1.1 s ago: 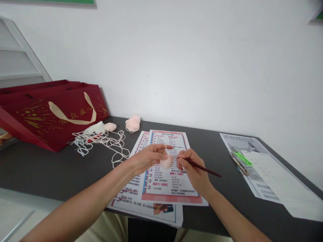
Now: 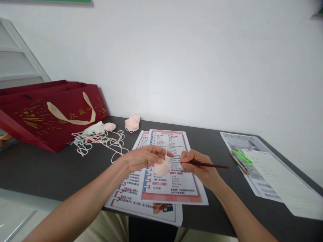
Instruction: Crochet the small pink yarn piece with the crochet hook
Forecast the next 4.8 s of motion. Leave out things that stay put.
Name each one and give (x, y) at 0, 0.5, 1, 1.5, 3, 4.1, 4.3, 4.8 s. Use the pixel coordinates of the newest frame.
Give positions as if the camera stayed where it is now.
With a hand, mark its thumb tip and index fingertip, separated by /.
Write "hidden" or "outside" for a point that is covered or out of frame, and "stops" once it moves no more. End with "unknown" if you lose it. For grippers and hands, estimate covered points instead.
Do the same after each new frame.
dark red crochet hook: (203, 164) (196, 158) (202, 162) (184, 182) (184, 182) (201, 162) stops
small pink crocheted piece: (162, 167) (165, 161) (165, 158) (165, 157) (167, 162) (163, 165) (162, 167) (165, 159)
left hand: (165, 164)/(173, 157) (169, 162)/(175, 154) (173, 159)/(169, 160) (172, 157)/(170, 160) (174, 160)/(175, 147) (165, 160)/(173, 154) (165, 162)/(173, 156) (171, 160)/(171, 157)
right hand: (183, 165)/(185, 165) (182, 156)/(185, 160) (181, 156)/(185, 163) (175, 167)/(173, 172) (173, 164)/(172, 169) (182, 162)/(184, 161) (184, 161)/(186, 162) (182, 156)/(185, 160)

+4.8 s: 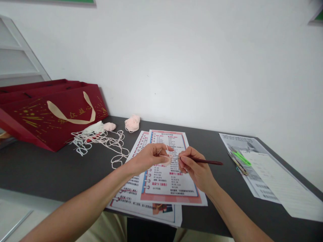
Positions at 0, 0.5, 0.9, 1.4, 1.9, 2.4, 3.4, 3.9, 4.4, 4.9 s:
dark red crochet hook: (200, 161) (201, 169) (185, 185) (196, 174) (201, 167) (179, 186) (202, 163) (202, 161) (196, 157) (203, 166)
small pink crocheted piece: (165, 160) (165, 156) (166, 162) (164, 156) (163, 154) (167, 163) (163, 166) (162, 169) (165, 161) (165, 159)
left hand: (171, 160)/(171, 158) (171, 158)/(168, 159) (174, 162)/(175, 155) (171, 155)/(172, 146) (170, 157)/(168, 157) (174, 160)/(176, 149) (165, 161)/(173, 155) (165, 165)/(172, 160) (172, 162)/(176, 155) (172, 160)/(167, 162)
right hand: (182, 157)/(185, 161) (180, 160)/(182, 166) (174, 169)/(169, 172) (178, 162)/(177, 164) (181, 160)/(183, 164) (174, 167)/(170, 171) (183, 163)/(184, 162) (185, 163)/(187, 163) (182, 154)/(185, 159) (181, 159)/(184, 165)

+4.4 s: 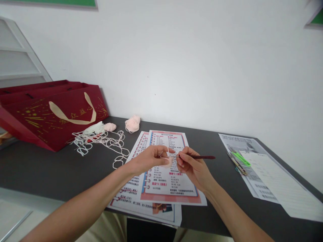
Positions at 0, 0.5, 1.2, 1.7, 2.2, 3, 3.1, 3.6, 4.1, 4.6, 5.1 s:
dark red crochet hook: (195, 157) (202, 166) (184, 188) (197, 173) (199, 173) (184, 184) (194, 171) (200, 161) (203, 163) (196, 157) (201, 166)
small pink crocheted piece: (165, 161) (164, 159) (167, 164) (165, 156) (163, 154) (168, 164) (167, 162) (164, 163) (162, 167) (164, 164) (165, 159)
left hand: (171, 162)/(175, 155) (172, 160)/(167, 162) (174, 164)/(176, 155) (171, 156)/(171, 152) (169, 157)/(167, 157) (173, 160)/(176, 151) (170, 159)/(174, 150) (166, 159)/(173, 153) (164, 161)/(172, 157) (168, 163)/(173, 157) (171, 160)/(172, 155)
right hand: (181, 154)/(185, 158) (181, 159)/(183, 165) (173, 171)/(168, 172) (178, 160)/(178, 164) (179, 163)/(180, 167) (174, 167)/(171, 170) (177, 162)/(177, 163) (181, 159)/(183, 159) (184, 164)/(185, 163) (184, 157)/(187, 159) (181, 159)/(183, 165)

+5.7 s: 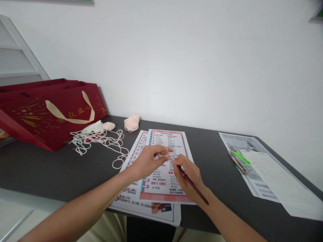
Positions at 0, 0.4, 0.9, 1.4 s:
dark red crochet hook: (189, 181) (182, 184) (198, 163) (200, 167)
left hand: (169, 158)/(167, 162) (173, 160)/(175, 151) (170, 155)/(166, 156) (168, 157)/(171, 151)
right hand: (175, 165)/(174, 169) (173, 168)/(168, 169) (179, 155)/(181, 161) (180, 159)/(182, 165)

